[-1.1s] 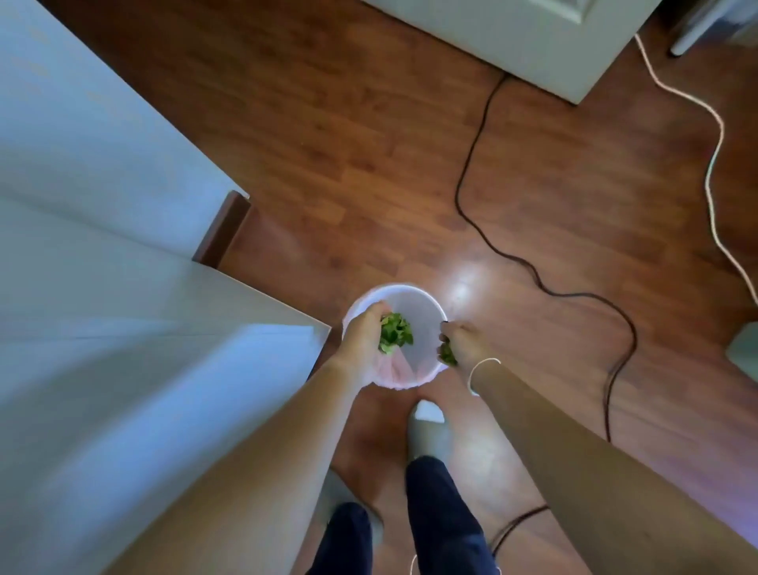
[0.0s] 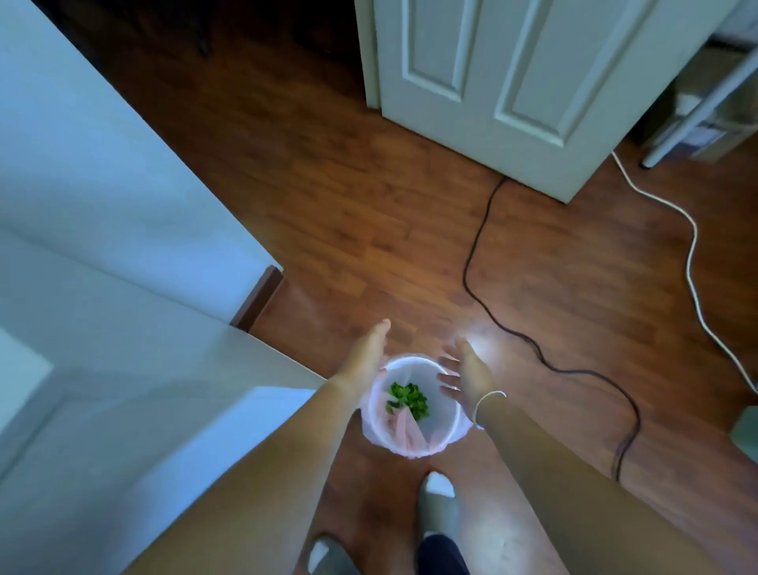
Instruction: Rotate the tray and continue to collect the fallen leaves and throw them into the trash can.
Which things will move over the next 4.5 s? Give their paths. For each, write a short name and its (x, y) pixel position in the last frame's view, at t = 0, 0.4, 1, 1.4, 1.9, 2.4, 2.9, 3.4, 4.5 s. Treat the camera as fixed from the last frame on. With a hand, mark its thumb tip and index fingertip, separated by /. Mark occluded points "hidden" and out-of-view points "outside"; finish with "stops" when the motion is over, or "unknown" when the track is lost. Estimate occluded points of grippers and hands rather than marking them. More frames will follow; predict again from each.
left hand: (390, 320)/(387, 327) (208, 66)/(237, 96) unknown
right hand: (456, 333)/(438, 347) (374, 81)/(357, 133) unknown

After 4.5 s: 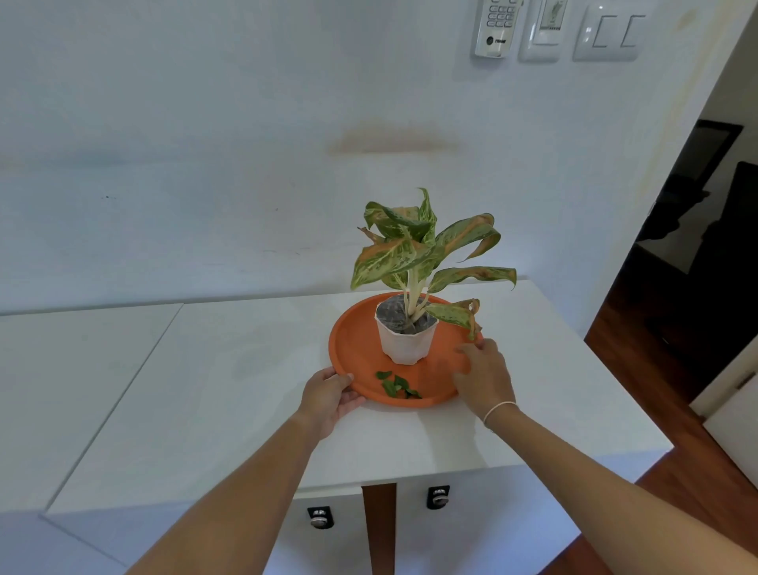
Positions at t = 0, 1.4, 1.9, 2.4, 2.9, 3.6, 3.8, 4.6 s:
bunch of dark green leaves: (398, 385) (411, 369) (443, 371) (459, 388) (558, 449) outside outside outside
left hand: (353, 377)/(353, 370) (350, 378)/(345, 369) (350, 378)/(347, 370) (359, 396)/(365, 405) (497, 440)/(505, 450) outside outside outside
right hand: (460, 369)/(456, 347) (406, 379)/(399, 371) (438, 365)/(436, 364) (450, 377)/(451, 381) (549, 437)/(539, 432) outside outside outside

